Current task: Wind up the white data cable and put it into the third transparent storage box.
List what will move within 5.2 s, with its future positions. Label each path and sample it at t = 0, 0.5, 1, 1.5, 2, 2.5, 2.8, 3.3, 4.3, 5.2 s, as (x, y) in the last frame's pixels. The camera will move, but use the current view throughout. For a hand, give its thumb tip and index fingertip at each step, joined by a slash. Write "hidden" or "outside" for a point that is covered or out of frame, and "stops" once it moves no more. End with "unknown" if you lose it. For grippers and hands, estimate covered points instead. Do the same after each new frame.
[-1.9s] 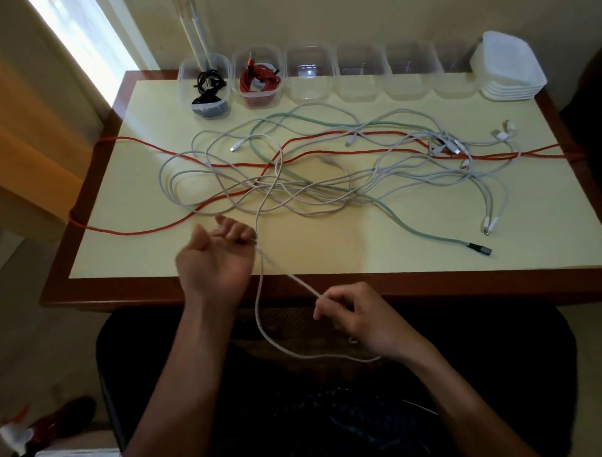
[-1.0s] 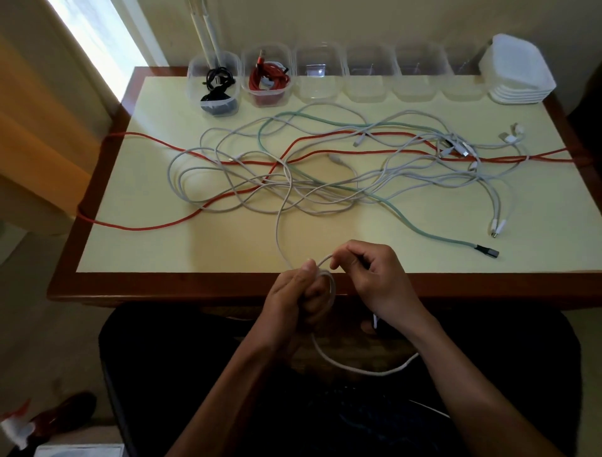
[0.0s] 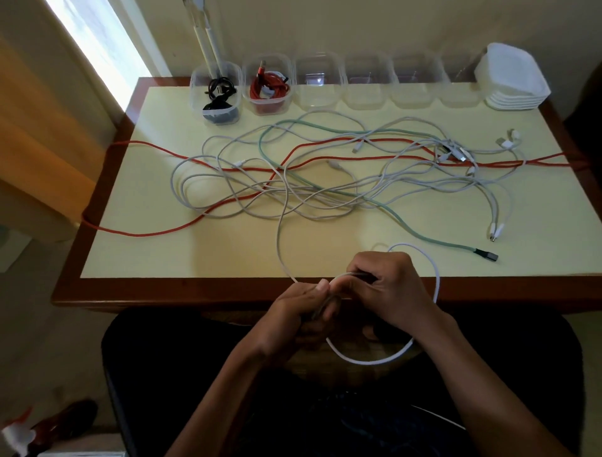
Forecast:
white data cable: (331, 287) (301, 241) (293, 278) (347, 286) (283, 272) (340, 285) (320, 272) (321, 287) (338, 311) (345, 294)
left hand: (329, 279)/(326, 317) (264, 215)/(256, 223) (277, 236)/(285, 240) (337, 264)/(327, 304) (235, 210)/(250, 221) (323, 265)/(327, 302) (290, 253)/(289, 277) (320, 266)/(328, 299) (337, 268)/(342, 295) (321, 253)/(330, 287)
right hand: (332, 275)/(353, 279) (323, 270)/(341, 287) (339, 279)/(362, 302) (349, 239)/(352, 259) (326, 313)/(321, 321) (335, 249)/(337, 264) (323, 264)/(339, 293) (324, 274)/(337, 295) (341, 268)/(358, 299) (359, 253)/(355, 267)

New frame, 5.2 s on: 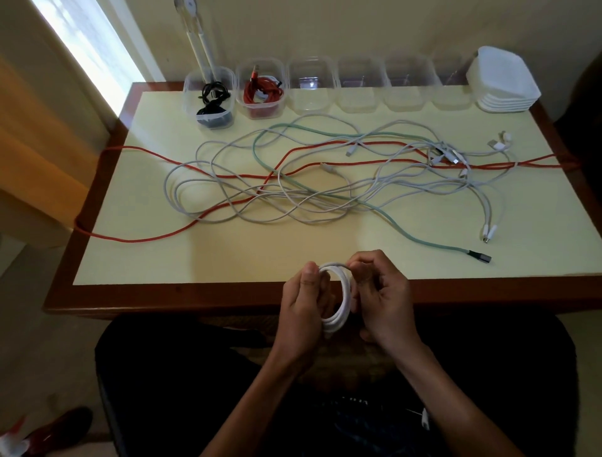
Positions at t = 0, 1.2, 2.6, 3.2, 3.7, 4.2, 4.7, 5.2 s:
white data cable: (339, 298) (345, 284) (317, 280) (340, 274) (332, 283) (323, 271) (315, 282) (312, 269)
left hand: (314, 257)/(324, 291) (324, 250)/(338, 278) (301, 246)/(302, 274) (311, 242)/(326, 273) (308, 252)/(318, 281) (302, 255)/(315, 276) (291, 248)/(307, 271) (288, 241)/(298, 267)
right hand: (352, 257)/(348, 270) (343, 278)/(350, 236) (355, 275)/(354, 282) (350, 274)/(342, 261) (341, 282)/(328, 263) (320, 288)/(310, 281) (324, 310)/(342, 328) (334, 262)/(330, 244)

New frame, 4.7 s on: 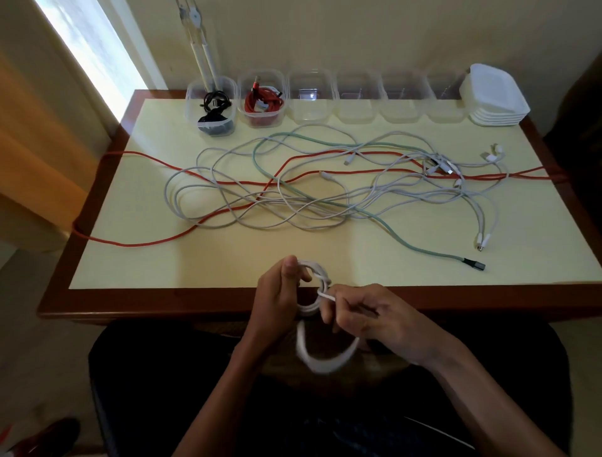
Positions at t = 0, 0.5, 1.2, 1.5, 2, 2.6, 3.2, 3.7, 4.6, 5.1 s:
white data cable: (315, 287) (311, 275) (356, 260) (346, 261) (311, 283) (307, 291) (311, 292) (321, 276) (328, 276) (325, 292)
left hand: (291, 254)/(306, 277) (288, 246)/(297, 273) (327, 293)/(337, 305) (310, 282)/(318, 278) (303, 304)/(315, 298) (303, 299)/(316, 288) (303, 277)/(321, 284) (314, 296)/(314, 302) (324, 270)/(320, 257) (318, 283)/(323, 278)
right hand: (324, 314)/(342, 333) (334, 268)/(329, 250) (366, 253)/(362, 280) (363, 250)/(355, 275) (325, 274)/(317, 295) (321, 280)/(323, 308) (316, 287)/(328, 266) (352, 239)/(355, 242) (348, 260)/(349, 272) (358, 252)/(358, 260)

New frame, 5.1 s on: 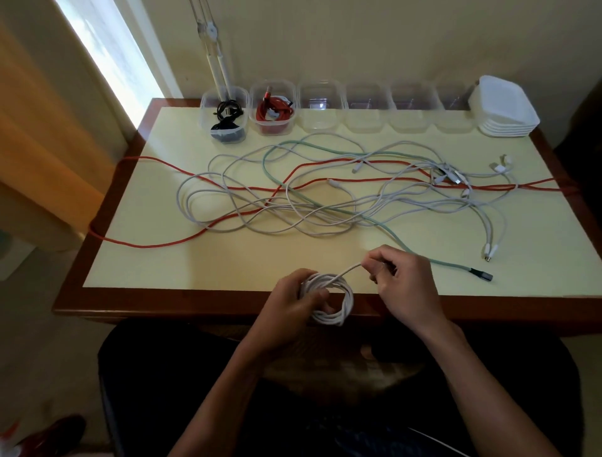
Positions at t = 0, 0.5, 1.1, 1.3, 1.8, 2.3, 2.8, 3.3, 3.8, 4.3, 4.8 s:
white data cable: (329, 298) (329, 292) (326, 292) (328, 292) (325, 282) (323, 284) (333, 267) (353, 220) (357, 142) (322, 102) (321, 116)
left hand: (323, 288)/(328, 283) (316, 266)/(320, 277) (318, 270)/(326, 276) (325, 271)/(327, 270) (318, 257)/(323, 256) (318, 258)/(308, 236) (299, 229)/(295, 219) (299, 186)/(288, 172) (299, 185)/(289, 169) (298, 191)/(287, 175) (296, 190)/(284, 177)
right hand: (364, 259)/(363, 266) (347, 285)/(332, 292) (328, 290)/(330, 304) (331, 293)/(339, 306) (331, 278)/(330, 276) (323, 283)/(322, 274) (344, 263)/(352, 256) (367, 216)/(373, 217) (368, 131)/(368, 127) (326, 91)/(324, 91) (337, 98)/(333, 83)

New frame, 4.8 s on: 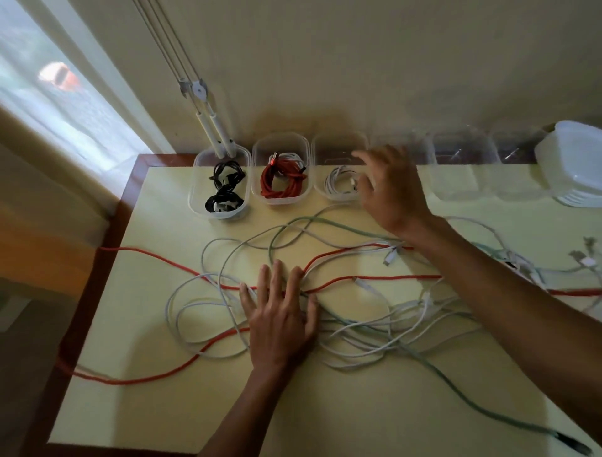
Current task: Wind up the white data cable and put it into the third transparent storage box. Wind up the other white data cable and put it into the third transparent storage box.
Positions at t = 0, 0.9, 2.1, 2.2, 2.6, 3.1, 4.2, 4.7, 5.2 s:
white data cable: (381, 347) (306, 352) outside outside outside outside outside outside outside
left hand: (312, 296)/(296, 269) (256, 319)/(240, 298) outside outside outside outside outside (255, 440)/(254, 433) outside
right hand: (365, 173)/(360, 152) (350, 400)/(348, 356) outside outside outside (458, 377)/(434, 389) (435, 450)/outside outside outside

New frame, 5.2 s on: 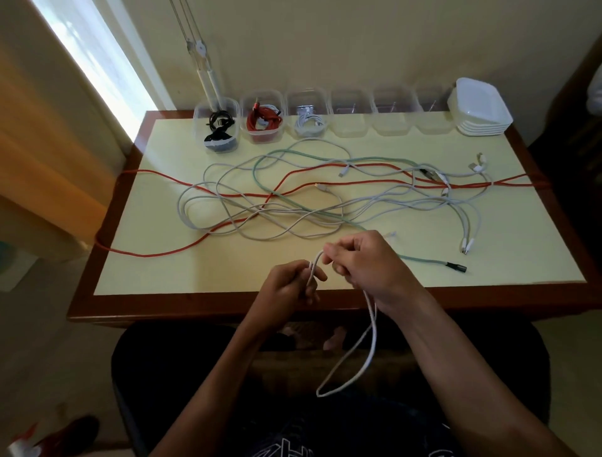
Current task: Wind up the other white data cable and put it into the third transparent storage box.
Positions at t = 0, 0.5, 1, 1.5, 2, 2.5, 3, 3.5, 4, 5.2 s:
white data cable: (317, 264) (318, 269) (294, 286) (303, 280) (281, 251) (316, 267) (295, 260) (267, 243) (255, 254) (307, 263)
left hand: (307, 271)/(324, 281) (315, 276)/(306, 284) (253, 250)/(270, 256) (299, 269)/(310, 302) (237, 227)/(229, 221) (288, 263)/(293, 275) (278, 246)/(278, 269) (253, 231)/(248, 239) (236, 239)/(224, 228) (296, 249)/(299, 271)
right hand: (327, 241)/(324, 265) (320, 240)/(322, 266) (307, 283)/(310, 292) (312, 253)/(313, 261) (287, 274)/(291, 267) (335, 260)/(340, 276) (337, 280)/(335, 276) (374, 228)/(371, 246) (321, 293)/(327, 299) (301, 264)/(311, 281)

